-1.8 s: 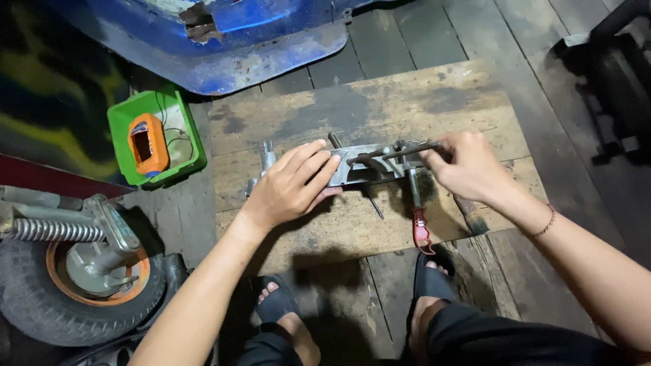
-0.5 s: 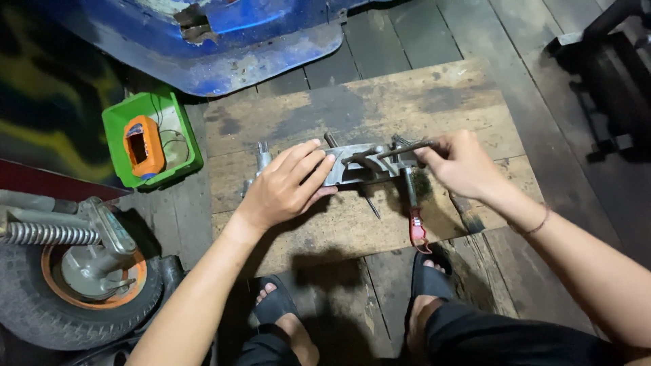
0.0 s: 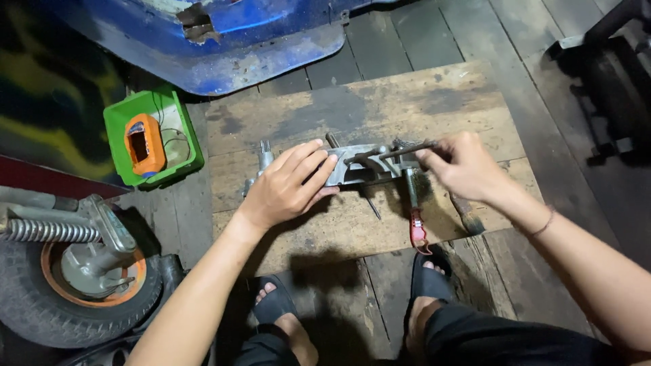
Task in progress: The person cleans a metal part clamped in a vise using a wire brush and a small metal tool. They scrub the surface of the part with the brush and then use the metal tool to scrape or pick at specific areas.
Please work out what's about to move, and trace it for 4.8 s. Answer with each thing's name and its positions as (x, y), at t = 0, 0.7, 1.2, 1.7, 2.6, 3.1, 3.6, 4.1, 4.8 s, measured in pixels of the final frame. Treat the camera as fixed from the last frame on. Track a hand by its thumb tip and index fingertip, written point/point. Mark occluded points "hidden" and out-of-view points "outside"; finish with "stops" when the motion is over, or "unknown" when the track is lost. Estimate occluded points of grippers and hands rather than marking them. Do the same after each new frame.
small thin wire brush: (412, 164) (416, 162) (418, 162) (421, 174) (403, 151) (407, 127) (410, 125) (410, 127) (410, 132)
right hand: (420, 164)/(435, 186) (429, 163)/(440, 180) (429, 164)/(430, 179) (428, 175)/(421, 191) (392, 156)/(394, 143) (396, 125)/(398, 135) (405, 115)/(406, 122) (401, 123)/(405, 126) (399, 129)/(402, 131)

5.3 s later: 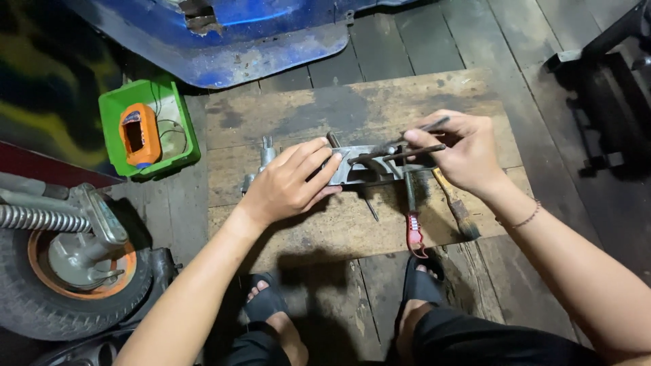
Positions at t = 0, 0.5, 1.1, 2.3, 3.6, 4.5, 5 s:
small thin wire brush: (412, 135) (418, 132) (422, 123) (422, 128) (415, 129) (419, 124) (420, 122)
right hand: (407, 127)/(408, 127) (410, 123)/(412, 132) (417, 115)/(416, 121) (415, 121)/(414, 125) (408, 126)/(414, 127) (411, 119)/(414, 119) (415, 117)/(418, 116)

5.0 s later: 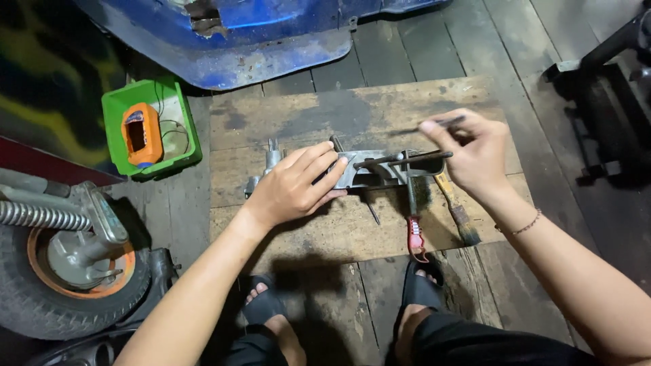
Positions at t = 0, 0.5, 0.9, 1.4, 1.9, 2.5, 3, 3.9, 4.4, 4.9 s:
gray metal engine casing with studs: (351, 171) (350, 171) (351, 172) (352, 172) (352, 173) (352, 174) (351, 173) (353, 175) (350, 175) (338, 182)
small thin wire brush: (425, 127) (429, 129) (422, 132) (430, 128) (428, 130) (419, 138) (415, 139) (421, 143) (430, 135) (387, 154)
left hand: (343, 193)/(345, 164) (343, 193)/(345, 163) (343, 193)/(344, 163) (343, 193)/(345, 164) (343, 194)/(345, 165) (345, 194)/(346, 166) (344, 195)/(345, 164) (346, 195)/(348, 167) (348, 202)/(320, 157) (347, 220)/(323, 174)
right hand: (421, 123)/(423, 122) (424, 120)/(426, 122) (418, 127)/(428, 140) (426, 123)/(430, 122) (422, 128)/(425, 123) (411, 136)/(415, 137) (411, 136)/(413, 133) (415, 133)/(416, 138) (429, 127)/(428, 130) (385, 155)/(382, 152)

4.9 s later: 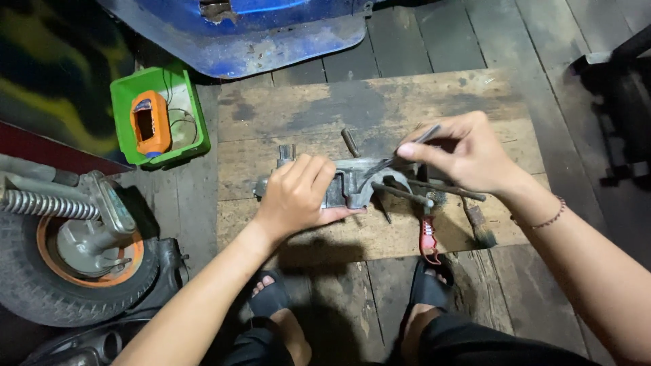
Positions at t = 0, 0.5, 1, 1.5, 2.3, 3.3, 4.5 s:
gray metal engine casing with studs: (350, 180) (342, 184) (330, 190) (328, 189) (335, 189) (344, 190) (359, 183)
small thin wire brush: (404, 153) (389, 157) (383, 182) (379, 194) (379, 184) (380, 183) (382, 169)
left hand: (357, 221)/(334, 171) (358, 226)/(335, 188) (358, 233)/(336, 199) (337, 202)/(335, 196) (336, 195)/(333, 195) (359, 228)/(332, 191) (354, 227)/(330, 187)
right hand: (401, 154)/(398, 151) (386, 161)/(385, 166) (381, 183)/(396, 195) (374, 203)/(375, 202) (375, 184)/(375, 185) (373, 191)/(369, 193) (376, 169)/(376, 176)

